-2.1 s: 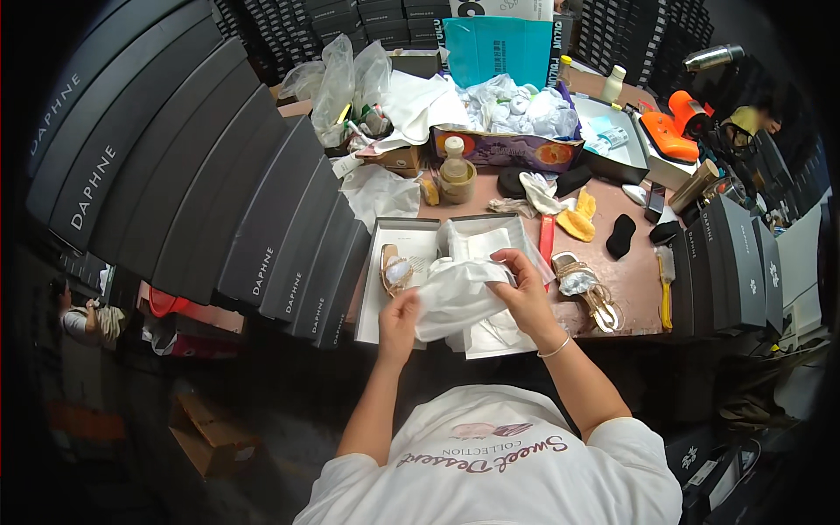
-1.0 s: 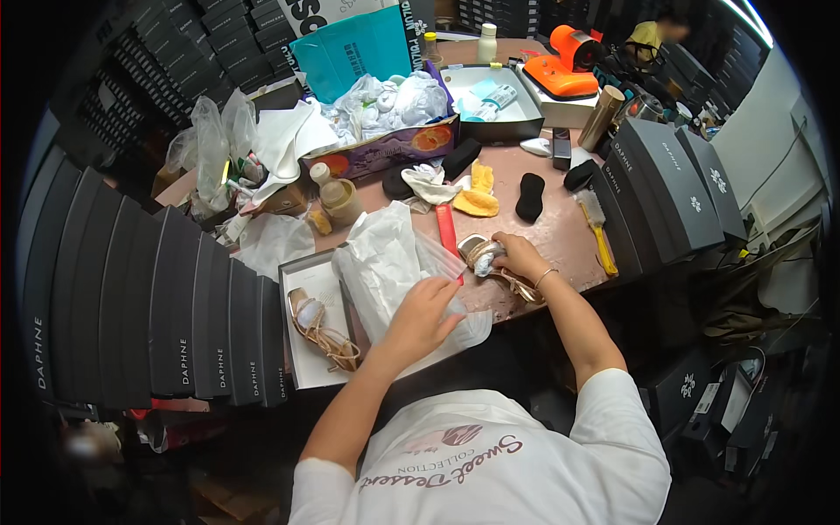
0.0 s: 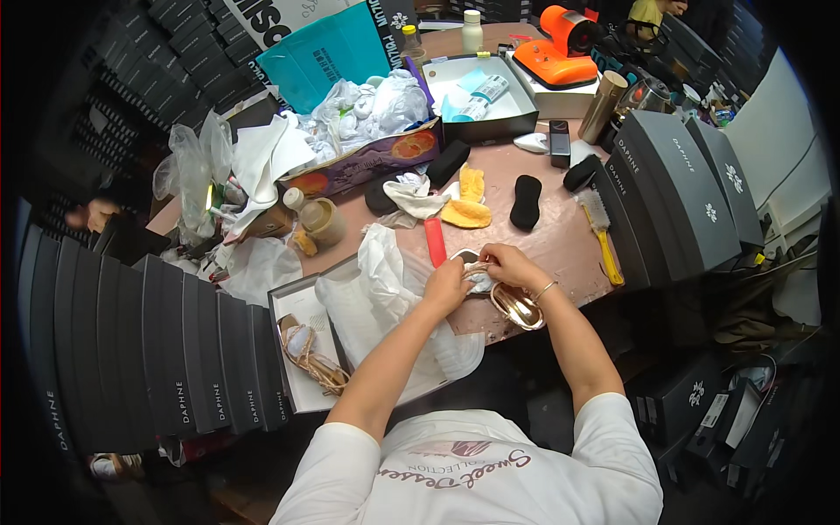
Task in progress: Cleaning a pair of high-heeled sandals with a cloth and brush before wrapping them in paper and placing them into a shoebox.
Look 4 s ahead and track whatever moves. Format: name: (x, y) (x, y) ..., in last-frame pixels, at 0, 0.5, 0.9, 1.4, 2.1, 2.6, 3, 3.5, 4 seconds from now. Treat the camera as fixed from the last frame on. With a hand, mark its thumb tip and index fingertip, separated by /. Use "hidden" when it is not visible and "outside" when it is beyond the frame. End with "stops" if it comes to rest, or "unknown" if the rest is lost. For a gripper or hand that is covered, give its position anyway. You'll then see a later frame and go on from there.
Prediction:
gold strappy high-heeled sandal: (501, 291) (495, 289) (478, 292) (485, 294) (399, 388) hidden hidden hidden hidden
thin white shoe bag: (387, 273) (387, 273) (387, 273) (401, 256) (392, 298) (427, 304) (515, 292) (497, 287) (497, 287)
thin white shoe bag: (367, 335) (367, 335) (367, 335) (367, 335) (367, 335) (367, 335) (367, 335) (379, 329) (347, 411)
left hand: (472, 281)/(460, 270) (469, 281)/(460, 269) (447, 294)/(448, 275) (402, 311)/(396, 289) (338, 327)/(336, 315) (453, 395)/(459, 391) (484, 378)/(488, 347) (386, 335)/(388, 328) (340, 430)/(294, 407)
right hand: (490, 274)/(482, 257) (489, 274)/(487, 257) (506, 320)/(493, 272) (518, 314)/(500, 269) (445, 334)/(416, 331) (429, 324)/(422, 298) (486, 304)/(492, 276) (499, 367)/(498, 353) (366, 382)/(353, 372)

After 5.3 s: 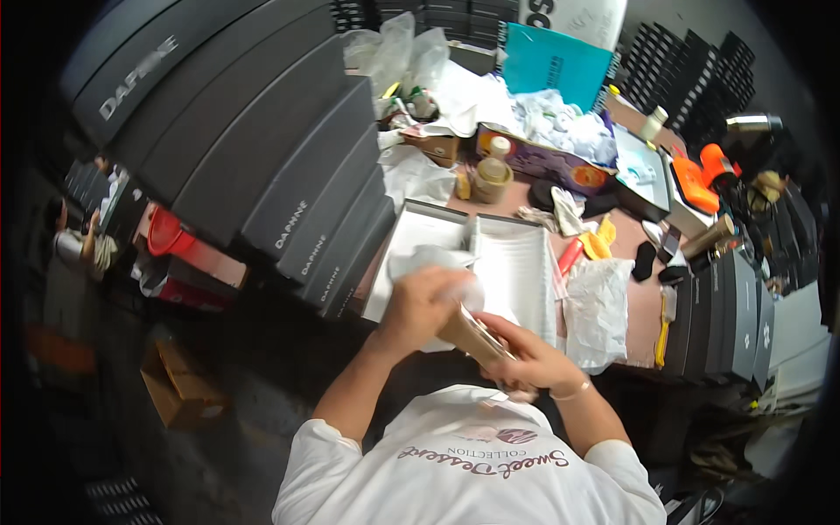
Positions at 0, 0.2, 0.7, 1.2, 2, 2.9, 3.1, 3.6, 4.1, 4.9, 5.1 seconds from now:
gold strappy high-heeled sandal: (475, 339) (506, 328) (518, 332) hidden hidden hidden hidden hidden hidden hidden hidden
thin white shoe bag: (596, 312) (596, 312) (596, 312) (596, 312) (596, 312) (596, 312) (596, 312) (596, 312) (615, 302) (481, 324) (490, 297)
thin white shoe bag: (433, 273) (476, 271) (504, 272) (511, 282) (418, 250) (474, 311) (468, 293) (492, 306) (494, 305) hidden hidden
left hand: (456, 295)/(467, 272) (410, 299)/(422, 270) (482, 281)/(494, 261) (528, 370)/(544, 351) (440, 307)/(434, 290) (497, 354)/(500, 347) (486, 327)/(488, 322) (500, 309)/(496, 288) (515, 286)/(514, 264) (467, 302)/(485, 266) (482, 266)/(493, 253)
right hand: (492, 368)/(470, 324) (506, 324)/(492, 316) (546, 330)/(500, 320) (510, 283)/(505, 267) (524, 322)/(489, 300) (469, 326)/(478, 291) (502, 326)/(515, 289) (607, 362)/(635, 327) (652, 288)/(654, 272) (489, 406)/(498, 335) (502, 356)/(523, 304)

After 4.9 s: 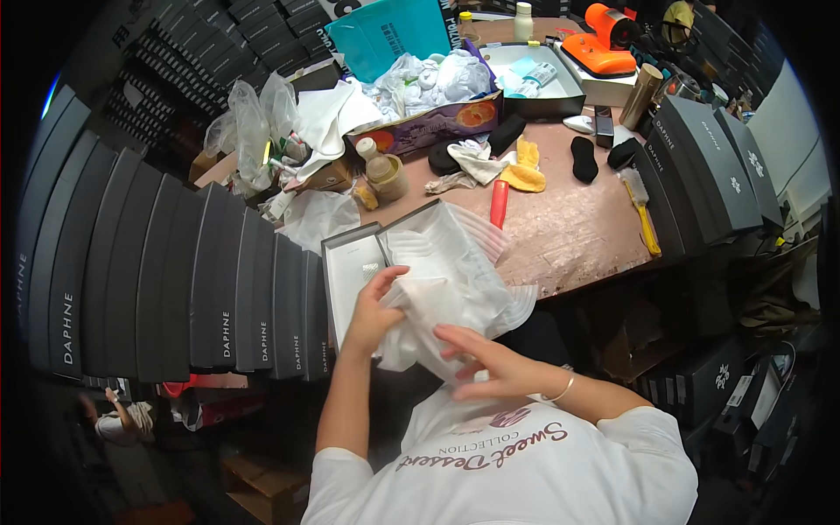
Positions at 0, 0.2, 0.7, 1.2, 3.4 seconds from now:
thin white shoe bag: (430, 322) (429, 292) (427, 252) (438, 265) hidden
dark gray shoebox base: (444, 269) (444, 269) (444, 269) (444, 269) (620, 167)
dark gray shoebox lid with white interior: (356, 286) (356, 286) (356, 286) (356, 286) (628, 151)
left hand: (407, 309)/(406, 268) (403, 269)/(411, 250) (417, 252)/(390, 240) (470, 266)/(440, 258) (567, 240)/(556, 199)
right hand: (458, 402)/(436, 332) (455, 348)/(439, 294) (452, 280)/(446, 264) (489, 262)/(491, 259) (641, 299)/(624, 246)

